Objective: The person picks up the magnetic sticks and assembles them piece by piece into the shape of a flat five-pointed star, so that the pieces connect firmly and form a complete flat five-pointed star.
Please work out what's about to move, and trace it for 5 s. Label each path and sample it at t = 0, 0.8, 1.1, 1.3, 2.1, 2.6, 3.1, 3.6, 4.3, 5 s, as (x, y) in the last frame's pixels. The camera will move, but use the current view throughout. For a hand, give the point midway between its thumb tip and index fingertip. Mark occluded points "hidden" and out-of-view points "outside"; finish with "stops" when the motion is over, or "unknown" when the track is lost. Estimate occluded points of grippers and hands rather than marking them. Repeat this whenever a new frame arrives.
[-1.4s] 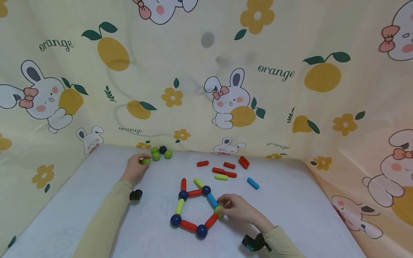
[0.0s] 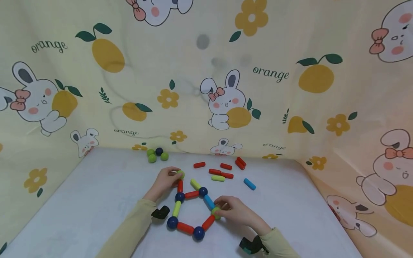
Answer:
left hand: (186, 172) (186, 173) (188, 173) (189, 173) (190, 174) (190, 175) (186, 187) (186, 193) (181, 191) (180, 189)
right hand: (217, 209) (216, 206) (212, 196) (209, 189) (202, 184) (202, 184) (206, 186) (220, 173) (227, 174) (226, 176)

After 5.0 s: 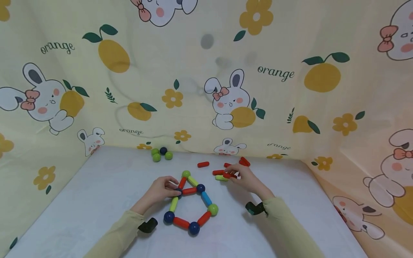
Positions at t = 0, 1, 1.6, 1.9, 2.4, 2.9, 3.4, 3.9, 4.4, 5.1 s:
red magnetic stick: (229, 175) (209, 188) (210, 187) (210, 187) (210, 187) (210, 187) (210, 187) (210, 187) (210, 187) (206, 184)
lime green magnetic stick: (221, 178) hidden (221, 177) (222, 178) (227, 179) (226, 193) (217, 199) (216, 199) (215, 199) (216, 194)
left hand: (184, 189) (182, 186) (181, 185) (181, 186) (182, 185) (181, 184) (181, 184) (181, 183) (182, 167) (181, 170)
right hand: (230, 176) (212, 185) (224, 177) (226, 178) (230, 179) (231, 190) (222, 195) (222, 193) (219, 212) (216, 205)

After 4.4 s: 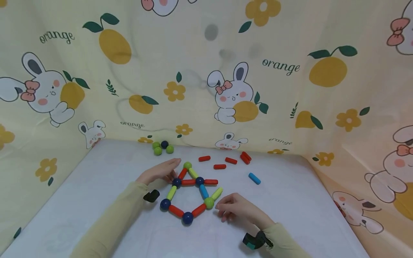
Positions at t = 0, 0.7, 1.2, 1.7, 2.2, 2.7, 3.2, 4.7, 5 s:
magnetic stick and ball frame: (188, 197) (191, 200) (198, 199) (200, 201) (205, 202) stops
green magnetic ball: (188, 166) (180, 170) (170, 183) (165, 196) (167, 211) stops
green magnetic ball: (170, 149) (170, 149) (170, 149) (170, 149) (170, 149) (170, 149) (170, 149) (185, 165) (187, 170)
red magnetic stick: (211, 182) (207, 179) (198, 174) (191, 176) (188, 182) stops
lime green magnetic stick: (216, 194) (217, 189) (212, 176) (204, 175) (200, 177) stops
left hand: (184, 162) (182, 165) (172, 179) (171, 192) (174, 207) (174, 186) (179, 149) (191, 163) (194, 168)
right hand: (220, 207) (218, 200) (219, 184) (223, 184) (229, 194) stops

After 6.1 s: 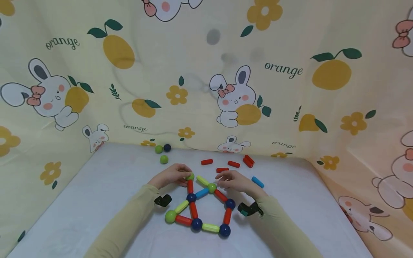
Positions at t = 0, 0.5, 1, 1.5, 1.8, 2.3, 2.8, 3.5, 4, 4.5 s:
magnetic stick and ball frame: (208, 207) (208, 207) (208, 207) (208, 208) (207, 207) (208, 208) (199, 207) (193, 206) stops
green magnetic ball: (170, 216) (170, 216) (170, 216) (170, 216) (170, 216) (170, 218) (163, 202) (159, 194) stops
red magnetic stick: (222, 170) (222, 170) (222, 170) (222, 170) (222, 170) (222, 170) (222, 170) (222, 172) (220, 184) (217, 190)
left hand: (195, 173) (196, 173) (196, 174) (195, 174) (189, 186) (181, 209) (170, 196) (166, 190) stops
right hand: (221, 181) (210, 181) (210, 181) (212, 183) (214, 183) (214, 184) (224, 171) (226, 172) (225, 184) (222, 189)

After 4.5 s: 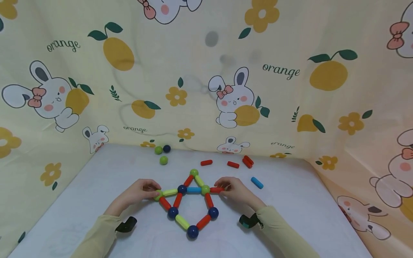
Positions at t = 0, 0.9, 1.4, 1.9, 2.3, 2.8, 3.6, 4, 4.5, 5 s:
magnetic stick and ball frame: (192, 206) (190, 206) (190, 206) (190, 206) (191, 205) (190, 206) (191, 206) (190, 206) (191, 206) (199, 198)
green magnetic ball: (158, 195) (156, 196) (156, 195) (157, 195) (156, 195) (156, 195) (156, 195) (156, 195) (156, 196) (168, 220)
green magnetic ball: (194, 173) (194, 173) (194, 173) (194, 173) (194, 173) (194, 173) (194, 173) (194, 173) (194, 173) (174, 178)
red magnetic stick: (188, 181) (188, 181) (188, 181) (188, 181) (188, 181) (188, 181) (188, 181) (188, 181) (188, 181) (177, 186)
lime green magnetic stick: (199, 181) (199, 181) (199, 181) (199, 181) (199, 181) (199, 181) (199, 181) (199, 181) (199, 181) (185, 179)
red magnetic stick: (217, 190) (215, 190) (215, 190) (215, 190) (215, 190) (215, 190) (215, 190) (215, 190) (215, 190) (202, 174)
red magnetic stick: (206, 163) (206, 163) (206, 163) (209, 162) (214, 169) (220, 200) (219, 203) (219, 203) (219, 203) (214, 178)
left hand: (164, 191) (162, 191) (162, 191) (163, 191) (163, 191) (163, 191) (163, 191) (163, 191) (162, 191) (173, 214)
right hand: (221, 189) (214, 163) (211, 164) (215, 162) (220, 168) (225, 196) (225, 196) (231, 200) (219, 215) (224, 189)

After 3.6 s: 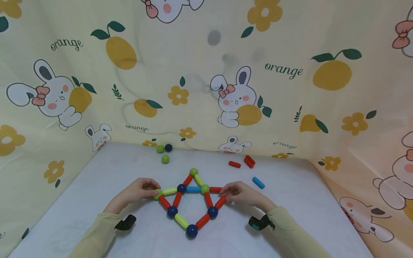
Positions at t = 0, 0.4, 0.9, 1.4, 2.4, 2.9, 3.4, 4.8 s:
magnetic stick and ball frame: (192, 205) (192, 205) (192, 205) (201, 198) (209, 199) stops
green magnetic ball: (157, 194) (157, 194) (157, 195) (169, 219) (213, 237) stops
green magnetic ball: (194, 172) (194, 172) (194, 172) (176, 177) (174, 205) stops
green magnetic ball: (165, 159) (165, 159) (165, 159) (165, 159) (165, 159) (165, 159) (169, 160) (191, 169)
red magnetic stick: (188, 180) (188, 180) (188, 180) (178, 185) (187, 208) stops
lime green magnetic stick: (199, 181) (199, 181) (199, 181) (187, 178) (184, 195) stops
red magnetic stick: (216, 190) (216, 190) (216, 190) (204, 174) (191, 178) stops
red magnetic stick: (220, 203) (220, 203) (220, 203) (215, 178) (202, 174) stops
left hand: (164, 190) (164, 190) (163, 190) (175, 213) (207, 227) (174, 155) (176, 161) (196, 167)
right hand: (226, 195) (232, 199) (220, 214) (225, 189) (234, 187) stops

